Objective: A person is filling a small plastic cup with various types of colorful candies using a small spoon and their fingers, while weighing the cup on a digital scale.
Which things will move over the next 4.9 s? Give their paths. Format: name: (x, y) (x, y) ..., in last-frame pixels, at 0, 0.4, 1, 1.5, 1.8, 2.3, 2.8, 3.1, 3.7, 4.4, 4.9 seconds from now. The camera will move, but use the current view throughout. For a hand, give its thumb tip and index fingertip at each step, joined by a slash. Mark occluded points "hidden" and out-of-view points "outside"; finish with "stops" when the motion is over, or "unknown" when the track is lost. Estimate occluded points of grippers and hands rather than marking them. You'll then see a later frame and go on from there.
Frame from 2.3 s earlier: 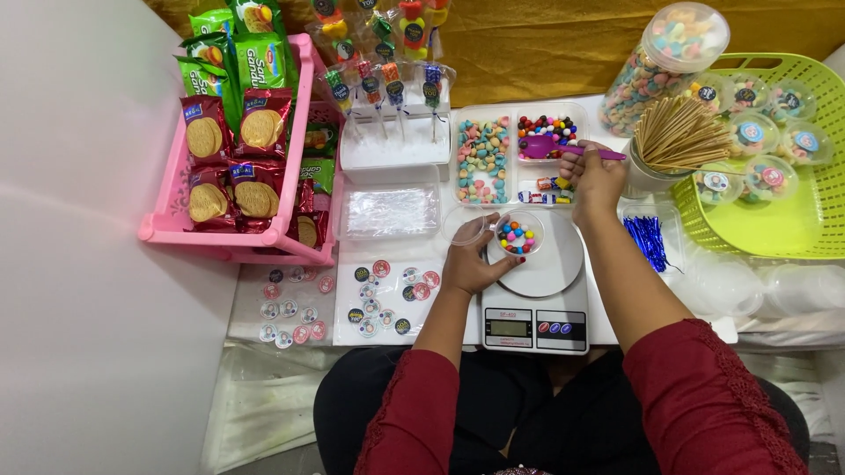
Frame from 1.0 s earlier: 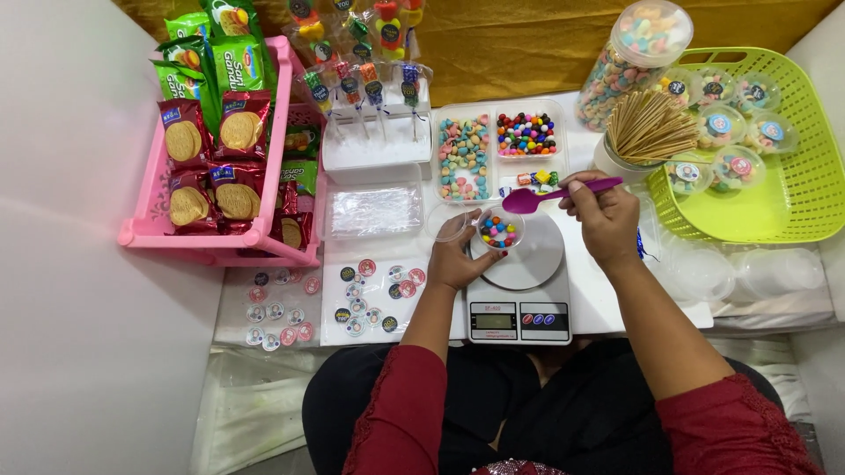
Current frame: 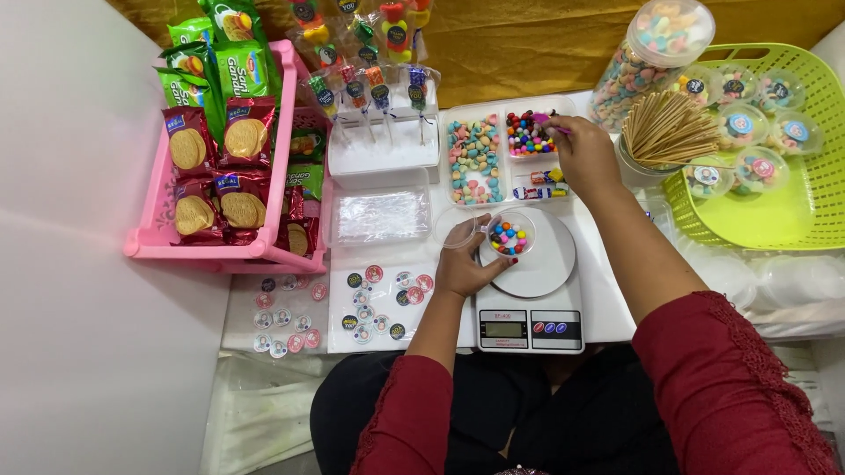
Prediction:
purple plastic spoon: (552, 125) (543, 114) (569, 123) (564, 130) (556, 135) (558, 127) (548, 131) (553, 140) (572, 165) (577, 208) (566, 141)
right hand: (552, 128)/(546, 123) (544, 119)/(538, 114) (566, 125)/(565, 126) (568, 131)/(559, 129) (560, 136)/(557, 135) (567, 125)/(558, 124) (566, 127)/(553, 122) (573, 142)/(564, 133) (601, 167)/(590, 160) (594, 209)/(579, 208) (572, 139)/(561, 138)

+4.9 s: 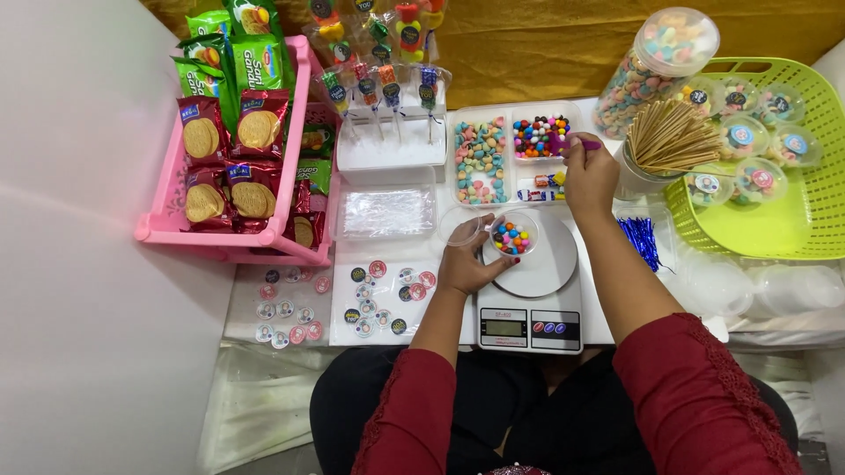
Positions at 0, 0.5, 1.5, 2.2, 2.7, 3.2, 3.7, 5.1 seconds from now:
purple plastic spoon: (573, 144) (552, 142) (535, 124) (556, 128) (563, 148) (574, 156) (582, 217) (577, 144)
small clear plastic cup with hinged lid: (512, 235) (513, 234) (514, 234) (513, 232) (513, 233) (514, 233) (513, 236) (508, 254)
left hand: (514, 262)/(501, 218) (514, 261)/(500, 217) (514, 259)/(501, 215) (514, 259)/(501, 215) (513, 259)/(500, 215) (515, 259)/(502, 216) (515, 261)/(502, 217) (507, 279)/(498, 237)
right hand: (579, 142)/(568, 141) (566, 137)/(557, 137) (535, 127)/(533, 126) (575, 125)/(564, 120) (585, 146)/(574, 140) (604, 159)/(592, 154) (614, 212)/(600, 211) (586, 142)/(576, 139)

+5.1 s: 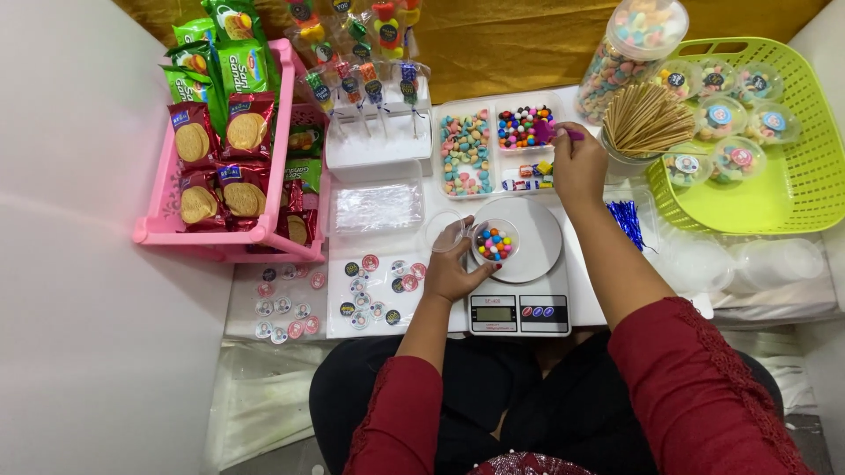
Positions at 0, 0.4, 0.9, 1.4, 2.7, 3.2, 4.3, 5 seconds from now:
purple plastic spoon: (557, 132) (558, 113) (556, 116) (558, 134) (550, 137) (565, 143) (568, 181) (533, 126)
right hand: (565, 130)/(556, 127) (564, 116)/(559, 109) (555, 126)/(551, 112) (570, 136)/(562, 128) (568, 140)/(561, 132) (584, 148)/(576, 140) (582, 183)/(571, 177) (545, 123)/(533, 122)

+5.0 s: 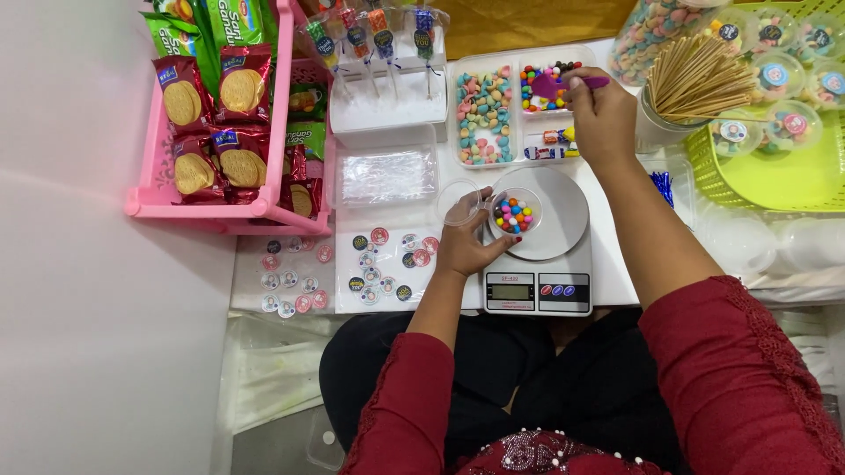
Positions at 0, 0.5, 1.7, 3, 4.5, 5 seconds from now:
purple plastic spoon: (565, 84) (564, 79) (568, 79) (591, 172) (587, 83) (595, 76)
right hand: (579, 81)/(565, 81) (574, 75)/(560, 73) (590, 74)/(575, 69) (629, 173)/(611, 168) (590, 80)/(586, 83) (595, 70)/(592, 80)

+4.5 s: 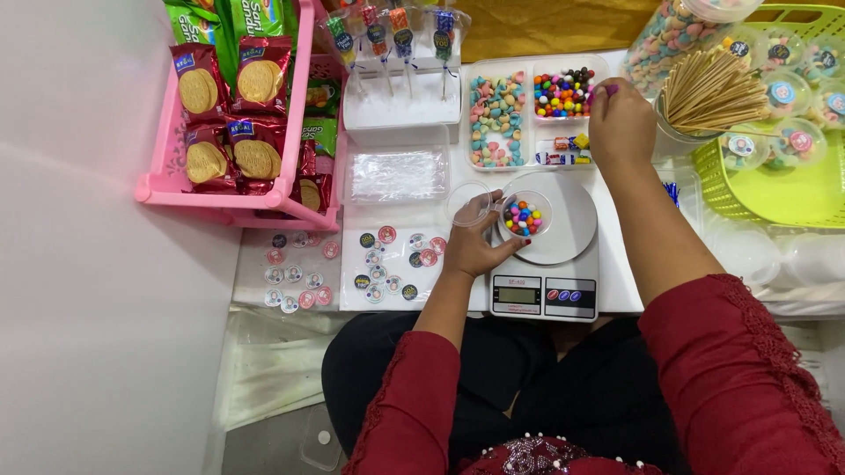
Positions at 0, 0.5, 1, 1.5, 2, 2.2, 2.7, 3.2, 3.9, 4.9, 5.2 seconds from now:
purple plastic spoon: (601, 92) (608, 86) (610, 110) (608, 114) (603, 105) (606, 107) (614, 124) (602, 197) (606, 112) (573, 93) (566, 88)
right hand: (604, 89)/(599, 93) (609, 80)/(604, 90) (624, 111)/(619, 105) (623, 121)/(620, 111) (620, 107)/(615, 99) (626, 112)/(619, 102) (640, 133)/(631, 124) (634, 195)/(617, 192) (616, 112)/(604, 108) (584, 84)/(576, 86) (577, 83)/(569, 82)

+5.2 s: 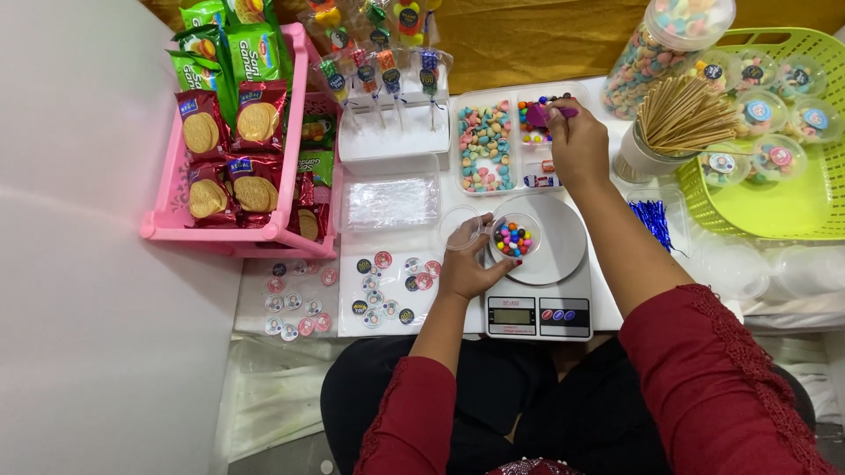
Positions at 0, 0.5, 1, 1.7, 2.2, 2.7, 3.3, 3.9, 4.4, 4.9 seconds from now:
purple plastic spoon: (548, 115) (567, 123) (573, 132) (560, 125) (574, 135) (586, 189) (574, 242) (559, 267) (560, 273) (583, 261)
small clear plastic cup with hinged lid: (515, 236) (514, 235) (513, 236) (515, 236) (513, 236) (514, 242) (515, 249) (511, 264) (524, 255) (525, 250)
left hand: (516, 262)/(501, 224) (515, 262)/(501, 222) (516, 262)/(501, 222) (516, 263)/(502, 221) (516, 261)/(500, 221) (519, 267)/(500, 219) (512, 272)/(486, 233) (463, 242)/(467, 235) (485, 257)/(480, 241) (511, 280)/(482, 250)
right hand: (558, 110)/(551, 109) (585, 118)/(573, 114) (593, 131)/(583, 125) (576, 122)/(567, 116) (594, 136)/(584, 129) (618, 193)/(604, 185) (601, 244)/(587, 237) (577, 270)/(565, 264) (567, 277)/(557, 271) (599, 269)/(584, 260)

